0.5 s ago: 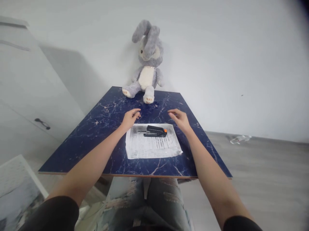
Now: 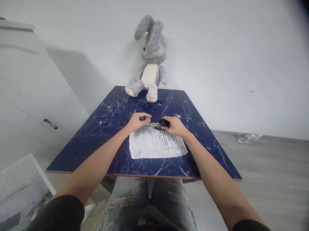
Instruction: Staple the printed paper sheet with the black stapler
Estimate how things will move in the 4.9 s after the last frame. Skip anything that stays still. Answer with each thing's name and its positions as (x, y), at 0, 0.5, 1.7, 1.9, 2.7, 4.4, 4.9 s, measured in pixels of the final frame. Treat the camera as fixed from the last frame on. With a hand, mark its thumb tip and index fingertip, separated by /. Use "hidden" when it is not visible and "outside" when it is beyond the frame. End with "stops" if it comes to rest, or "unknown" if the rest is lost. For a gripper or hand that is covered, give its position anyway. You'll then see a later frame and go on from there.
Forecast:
black stapler: (163, 124) (162, 125) (162, 125) (160, 125) (183, 128) (131, 116) (152, 124)
printed paper sheet: (157, 142) (157, 142) (157, 142) (157, 142) (175, 140) (129, 130) (148, 137)
left hand: (150, 120)/(151, 118) (155, 126)/(155, 125) (148, 127)/(151, 126) (152, 127)/(155, 122) (143, 112)/(142, 114) unknown
right hand: (162, 127)/(161, 123) (162, 128)/(160, 123) (162, 128)/(160, 124) (159, 129)/(158, 125) (179, 132)/(179, 124) (131, 120)/(129, 114) (153, 128)/(150, 120)

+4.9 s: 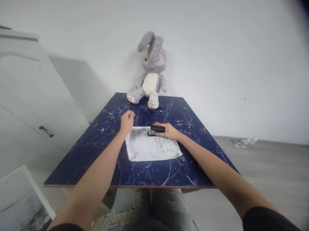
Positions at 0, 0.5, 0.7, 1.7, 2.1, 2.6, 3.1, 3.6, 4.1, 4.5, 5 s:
black stapler: (157, 130) (181, 122) (186, 122) (189, 131) (188, 135) (186, 135) (184, 136) (183, 138) (183, 138) (188, 138) (186, 134)
printed paper sheet: (152, 144) (166, 145) (167, 148) (157, 145) (154, 143) (154, 141) (155, 142) (153, 141) (153, 141) (153, 140) (157, 142)
left hand: (132, 114)/(135, 116) (153, 128)/(153, 129) (157, 132)/(157, 130) (153, 127)/(151, 130) (150, 126)/(147, 129) (149, 126)/(147, 127) (150, 127)/(148, 128) (149, 126)/(147, 127) (149, 127)/(147, 127) (149, 127)/(147, 127) (152, 127)/(149, 128)
right hand: (156, 134)/(153, 126) (179, 124)/(180, 123) (185, 124)/(186, 121) (194, 134)/(187, 133) (192, 138)/(186, 137) (181, 139)/(182, 139) (176, 129)/(183, 137) (175, 132)/(182, 138) (175, 131)/(182, 138) (174, 135)/(178, 140) (178, 135)/(182, 135)

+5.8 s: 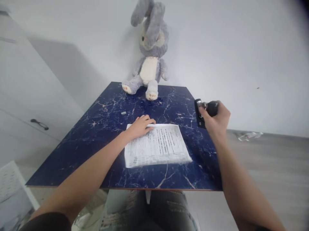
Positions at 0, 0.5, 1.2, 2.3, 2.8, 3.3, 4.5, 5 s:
black stapler: (206, 111) (162, 132) (167, 137) (167, 126) (163, 133) (167, 129) stops
strip of staples: hidden hidden hidden (143, 113) (150, 117) (152, 119) hidden hidden
left hand: (153, 128)/(155, 126) (152, 127)/(160, 127) (154, 116)/(159, 123) (143, 112)/(145, 110) (155, 120)/(153, 116) (155, 121)/(155, 117) (156, 129)/(157, 128) (155, 130)/(157, 127)
right hand: (202, 107)/(208, 111) (160, 136)/(160, 133) (177, 145)/(164, 135) (167, 132)/(164, 126) (165, 139)/(161, 135) (168, 135)/(165, 131) stops

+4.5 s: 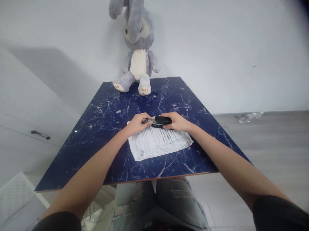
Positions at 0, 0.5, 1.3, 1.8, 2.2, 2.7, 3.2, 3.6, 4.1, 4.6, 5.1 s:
strip of staples: hidden hidden hidden hidden hidden hidden hidden hidden (148, 112) (157, 114) (174, 105)
left hand: (151, 123)/(152, 122) (151, 123)/(152, 121) (149, 127)/(152, 126) (149, 130)/(153, 121) (149, 120)/(150, 117) (147, 113)/(150, 117) (149, 119)/(152, 118) (150, 119)/(152, 119) (148, 112)/(148, 112) (151, 117)/(149, 106) (120, 113)/(123, 113)
right hand: (165, 127)/(161, 124) (165, 127)/(161, 123) (166, 128)/(161, 125) (168, 129)/(161, 126) (168, 126)/(161, 122) (165, 118)/(155, 118) (165, 117)/(155, 118) (168, 117)/(156, 117) (164, 129)/(160, 127) (162, 115)/(161, 116) (177, 107)/(177, 106)

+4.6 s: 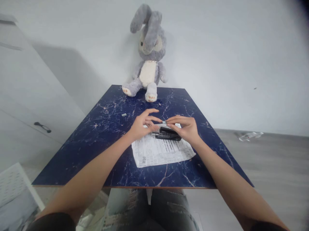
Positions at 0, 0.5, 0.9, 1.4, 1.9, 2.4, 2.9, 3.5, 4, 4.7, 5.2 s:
black stapler: (168, 133) (168, 133) (166, 133) (166, 132) (166, 132) (166, 133) (166, 132) (167, 133) (166, 131) (193, 125) (190, 131)
printed paper sheet: (161, 146) (161, 146) (161, 146) (161, 146) (161, 146) (161, 146) (161, 146) (161, 146) (161, 146) (158, 143) (156, 143)
strip of staples: (124, 115) (128, 115) (153, 127) hidden hidden hidden hidden hidden hidden hidden hidden
strip of staples: (164, 122) (179, 115) stops
left hand: (158, 124)/(157, 113) (126, 116)/(129, 116) (156, 129)/(158, 128) (157, 135)/(159, 135) (157, 130)/(160, 130) (159, 133)/(160, 134) (159, 134)/(160, 135) (155, 133)/(156, 130) (157, 130)/(157, 130) (151, 124)/(153, 125) (151, 122)/(152, 124)
right hand: (169, 123)/(167, 124) (182, 117)/(181, 117) (166, 139)/(163, 131) (166, 136)/(166, 134) (166, 136)/(166, 133) (166, 136)/(166, 133) (166, 136)/(167, 133) (167, 137)/(169, 135) (163, 135)/(166, 133) (192, 128)/(191, 126) (187, 135)/(187, 132)

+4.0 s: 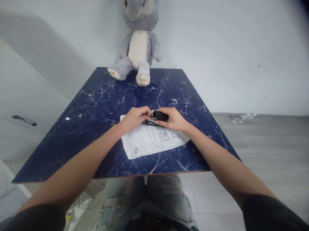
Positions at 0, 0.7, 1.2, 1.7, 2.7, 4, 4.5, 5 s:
black stapler: (159, 118) (188, 110) (184, 116) (181, 119) (189, 116) (181, 114) (129, 108) (134, 118)
printed paper sheet: (153, 135) (150, 131) (147, 131) (146, 132) (146, 133) (170, 124) (119, 124) (127, 129)
left hand: (148, 117)/(149, 118) (143, 111)/(144, 113) (142, 109)/(144, 111) (142, 110)/(143, 111) (143, 112)/(144, 111) (121, 99)/(127, 100) (78, 94)/(84, 90) unknown
right hand: (155, 122)/(158, 120) (187, 113)/(186, 111) (181, 121)/(181, 118) (173, 120)/(172, 120) (187, 121)/(188, 117) (180, 109)/(174, 103) (130, 104)/(122, 99) (141, 113)/(133, 103)

